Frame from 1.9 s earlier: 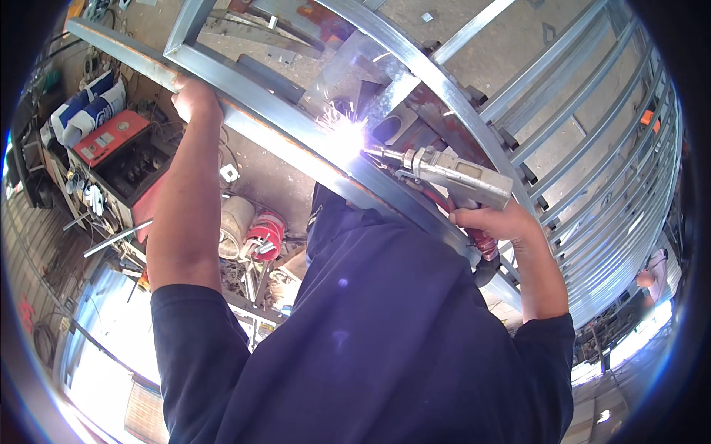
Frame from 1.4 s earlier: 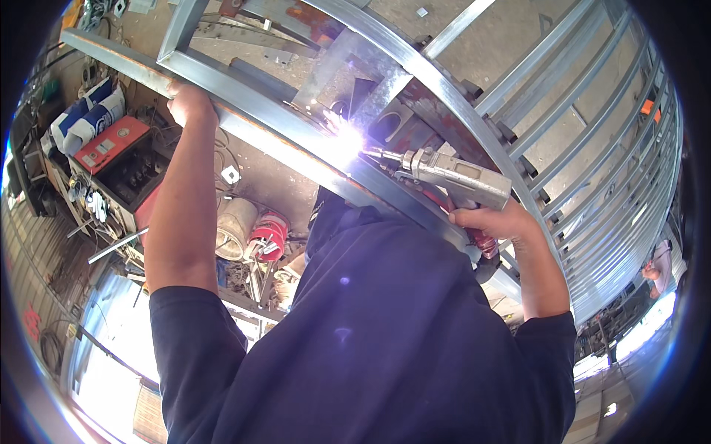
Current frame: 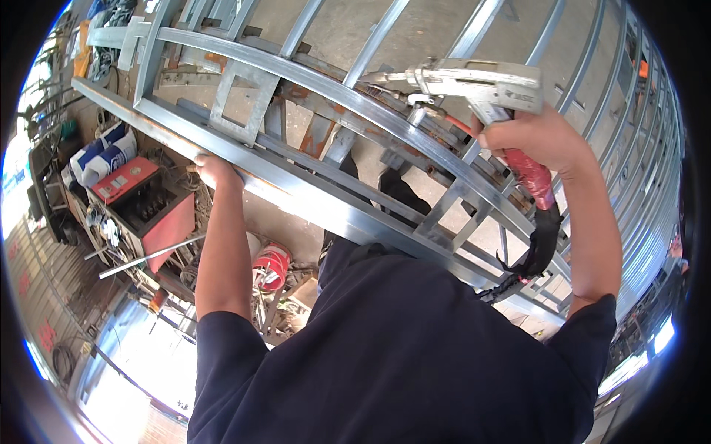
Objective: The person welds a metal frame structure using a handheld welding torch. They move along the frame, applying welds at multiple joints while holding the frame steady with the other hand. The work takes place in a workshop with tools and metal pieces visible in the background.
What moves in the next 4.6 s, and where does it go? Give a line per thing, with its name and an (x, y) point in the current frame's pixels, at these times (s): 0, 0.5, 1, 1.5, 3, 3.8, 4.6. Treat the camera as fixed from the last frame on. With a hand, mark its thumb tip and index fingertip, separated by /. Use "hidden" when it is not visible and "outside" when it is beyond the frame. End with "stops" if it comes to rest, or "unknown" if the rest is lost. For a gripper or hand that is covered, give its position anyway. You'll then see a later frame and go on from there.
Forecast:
silver handheld welding torch with red grip: (483, 85) (466, 82) (466, 84) (469, 86) (521, 136) (525, 139) (539, 130)
right hand: (487, 141)/(479, 126) (471, 135)/(464, 122) (468, 132)/(464, 121) (474, 139)/(465, 121) (522, 181)/(514, 158) (525, 182)/(509, 149) (535, 179)/(525, 153)

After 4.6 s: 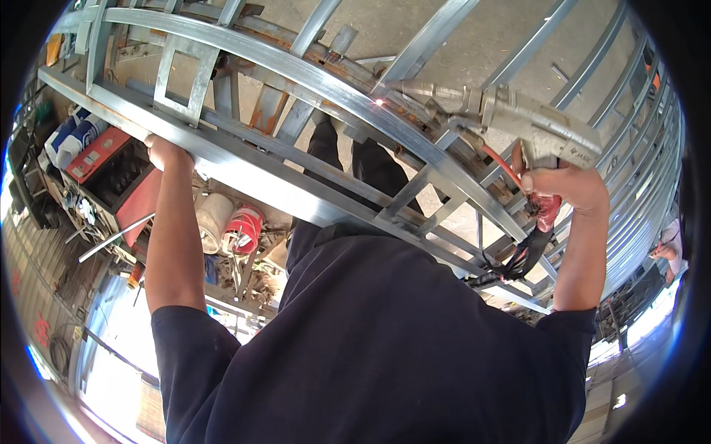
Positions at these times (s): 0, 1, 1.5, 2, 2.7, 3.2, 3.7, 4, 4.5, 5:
silver handheld welding torch with red grip: (537, 125) (454, 70) (452, 72) (465, 74) (539, 180) (542, 184) (542, 184) (542, 185) (545, 189) (504, 259)
right hand: (522, 183)/(515, 148) (443, 133)/(436, 108) (439, 131)/(433, 108) (454, 135)/(450, 112) (527, 222)/(523, 185) (527, 225)/(523, 185) (527, 226)/(522, 186) (527, 227)/(523, 192) (528, 229)/(525, 193) (486, 283)/(502, 236)

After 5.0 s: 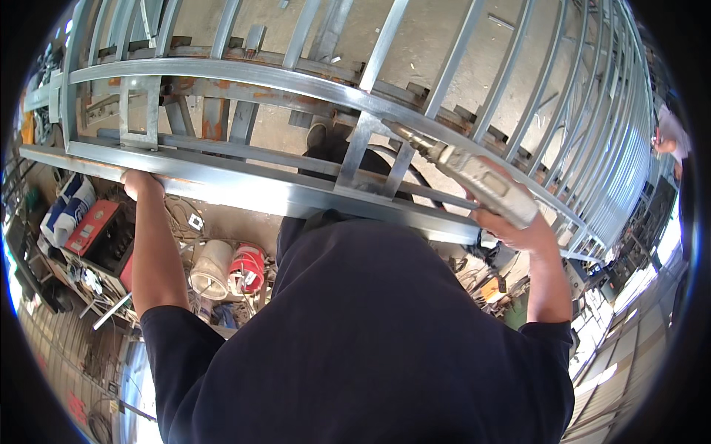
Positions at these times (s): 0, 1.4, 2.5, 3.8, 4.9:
silver handheld welding torch with red grip: (487, 184) (405, 202) (436, 225) (443, 219) (442, 178)
left hand: (129, 166)/(137, 170) (128, 158)/(139, 154) (128, 158)/(142, 152) (126, 160)/(139, 151) (177, 174)/(176, 182)
right hand: (478, 217)/(475, 162) (402, 209)/(413, 175) (435, 238)/(448, 205) (444, 229)/(457, 200) (452, 219)/(437, 197)

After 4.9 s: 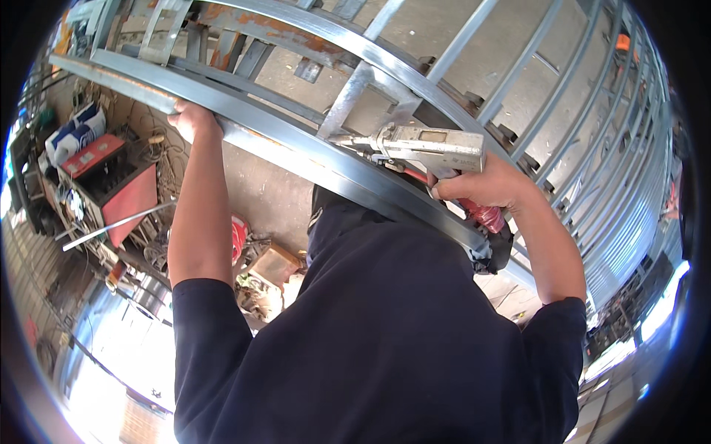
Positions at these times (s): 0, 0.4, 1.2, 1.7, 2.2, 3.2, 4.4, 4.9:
silver handheld welding torch with red grip: (435, 147) (433, 136) (434, 138) (435, 139) (439, 144) (478, 181) stops
right hand: (439, 193)/(428, 170) (438, 181)/(425, 158) (434, 180)/(423, 157) (435, 180)/(424, 156) (439, 185)/(429, 165) (478, 218)/(465, 189) (477, 218)/(465, 194) (471, 218)/(460, 192)

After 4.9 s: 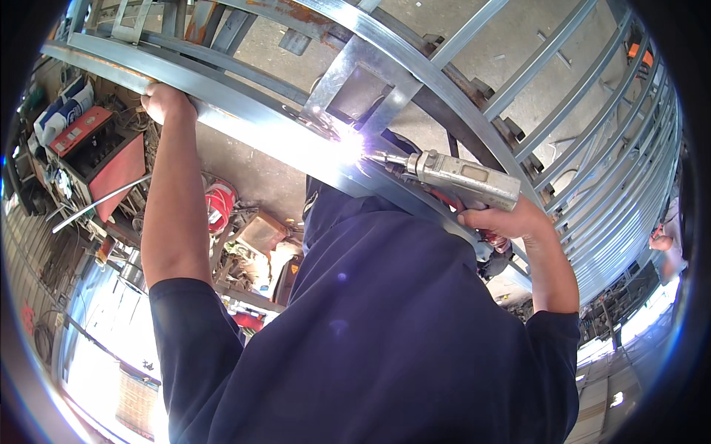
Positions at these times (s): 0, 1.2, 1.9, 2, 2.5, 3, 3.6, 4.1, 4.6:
silver handheld welding torch with red grip: (470, 180) (497, 189) (556, 233) (582, 255) (601, 132) (559, 98) (558, 101) (560, 104) (576, 122)
right hand: (463, 220)/(454, 189) (482, 231)/(474, 190) (544, 274)/(535, 224) (569, 299)/(558, 257) (611, 176)/(589, 151) (562, 125)/(541, 116) (560, 129)/(537, 114) (563, 135)/(541, 124) (580, 150)/(557, 138)

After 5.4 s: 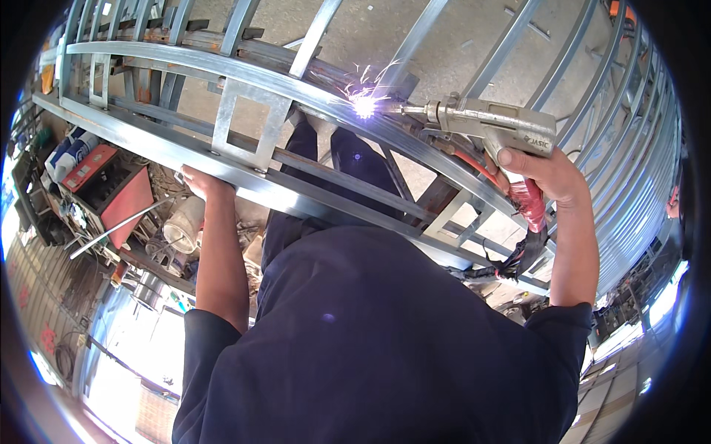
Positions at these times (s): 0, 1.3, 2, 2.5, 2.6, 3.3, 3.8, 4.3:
silver handheld welding torch with red grip: (502, 123) (507, 131) (535, 171) (534, 171) (534, 171) (535, 174) (536, 180) (590, 186)
left hand: (185, 158)/(197, 147) (200, 152)/(193, 157) (204, 147)/(187, 157) (204, 147)/(184, 152) (201, 147)/(184, 151) (208, 149)/(187, 151) (206, 148)/(181, 154) (197, 147)/(190, 156)
right hand: (499, 158)/(484, 142) (506, 165)/(489, 149) (534, 201)/(519, 186) (532, 202)/(517, 190) (532, 201)/(517, 190) (534, 205)/(517, 189) (535, 210)/(520, 192) (590, 209)/(577, 192)

